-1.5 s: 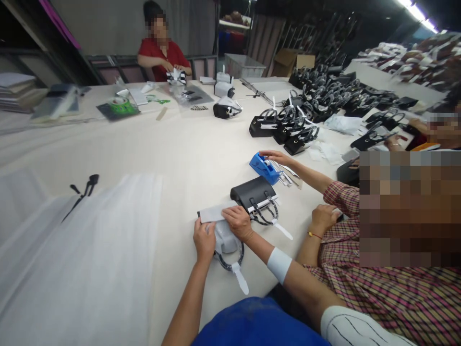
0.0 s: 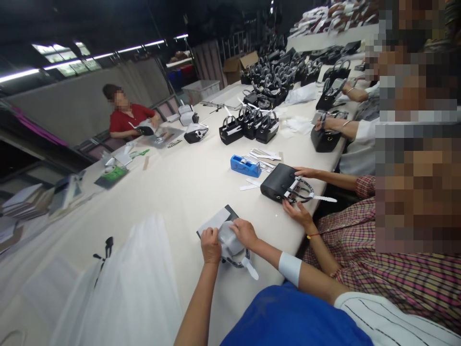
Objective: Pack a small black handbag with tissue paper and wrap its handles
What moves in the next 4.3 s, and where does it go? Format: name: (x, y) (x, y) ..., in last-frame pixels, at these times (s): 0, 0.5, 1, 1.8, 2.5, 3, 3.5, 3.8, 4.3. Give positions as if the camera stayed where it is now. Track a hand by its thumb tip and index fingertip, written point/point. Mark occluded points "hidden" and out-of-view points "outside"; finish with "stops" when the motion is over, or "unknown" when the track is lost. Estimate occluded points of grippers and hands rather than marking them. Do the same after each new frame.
left hand: (214, 235)/(218, 235) (215, 236)/(220, 236) (221, 225)/(222, 220) (221, 230)/(225, 222) (223, 231)/(226, 226) (217, 244)/(212, 236) (209, 246)/(212, 240) (213, 245)/(210, 249) (215, 248)/(207, 252)
right hand: (231, 226)/(234, 230) (231, 218)/(235, 225) (232, 216)/(235, 216) (229, 214)/(229, 218) (219, 213)/(213, 212) stops

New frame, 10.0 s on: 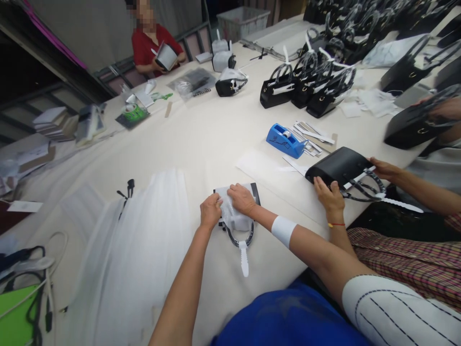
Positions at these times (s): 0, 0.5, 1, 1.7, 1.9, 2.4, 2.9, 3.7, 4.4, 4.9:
small black handbag: (236, 205) (238, 203) (236, 204) (236, 204) (234, 205) (238, 207) (237, 210) (237, 204) (241, 202) (250, 194)
white tissue wrapping sheet: (234, 205) (236, 207) (236, 205) (236, 203) (234, 204) (236, 203) (238, 207) (239, 201) (239, 199) (247, 191)
left hand: (220, 201)/(221, 203) (220, 200)/(221, 203) (220, 197)/(221, 199) (220, 197)/(222, 199) (220, 197)/(222, 199) (226, 193)/(225, 193) (237, 209)/(244, 199) (239, 211)/(244, 197) unknown
right hand: (233, 195)/(229, 197) (221, 193)/(219, 193) (231, 184)/(229, 188) (243, 195)/(244, 196) (242, 193)/(245, 194) (240, 192)/(243, 193) (241, 193)/(244, 194) (253, 195)/(253, 197) (251, 197)/(253, 195) (254, 201)/(253, 199)

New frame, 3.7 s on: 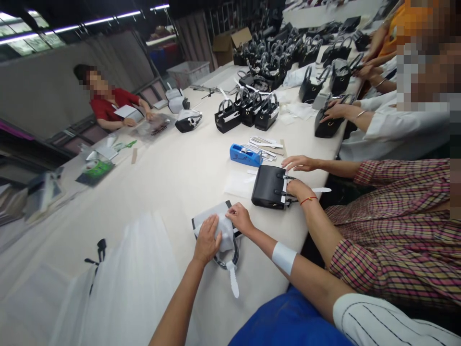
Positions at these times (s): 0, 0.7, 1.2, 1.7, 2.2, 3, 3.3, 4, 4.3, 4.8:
small black handbag: (215, 226) (220, 223) (226, 212) (226, 222) (215, 233) (215, 229) stops
white tissue wrapping sheet: (216, 223) (217, 220) (222, 211) (223, 220) (214, 234) (211, 229) stops
right hand: (228, 213)/(228, 214) (228, 215)/(230, 212) (231, 217)/(230, 216) (236, 215)/(233, 214) (216, 215)/(211, 208) (213, 218)/(208, 215) (213, 217)/(208, 214) (206, 226)/(207, 217) (210, 218)/(207, 215) (207, 224)/(203, 219)

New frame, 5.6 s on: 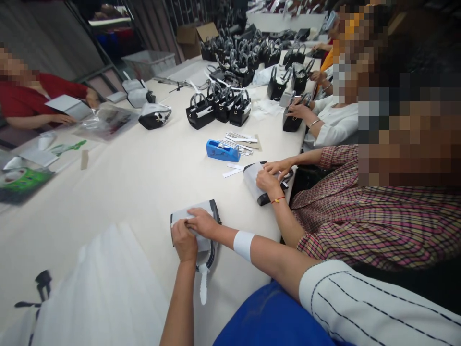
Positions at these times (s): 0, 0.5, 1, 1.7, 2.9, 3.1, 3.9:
left hand: (186, 226)/(189, 220) (194, 232)/(193, 220) (197, 230)/(199, 216) (202, 229)/(199, 216) stops
right hand: (187, 225)/(185, 222) (198, 223)/(192, 217) (204, 214)/(198, 211) (227, 204)/(221, 202) (206, 213)/(207, 213) (207, 207)/(209, 208) (218, 193)/(214, 193)

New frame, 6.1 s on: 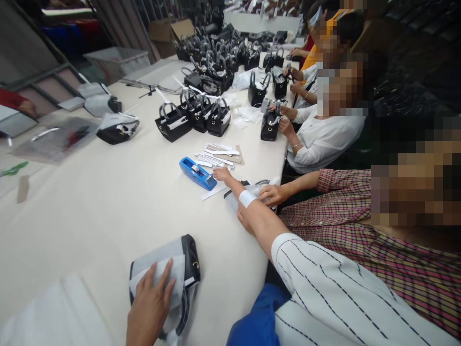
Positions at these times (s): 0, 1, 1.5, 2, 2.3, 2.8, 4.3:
blue tape dispenser: hidden (196, 175) (196, 175) (195, 175) (196, 175) (194, 177) (179, 191)

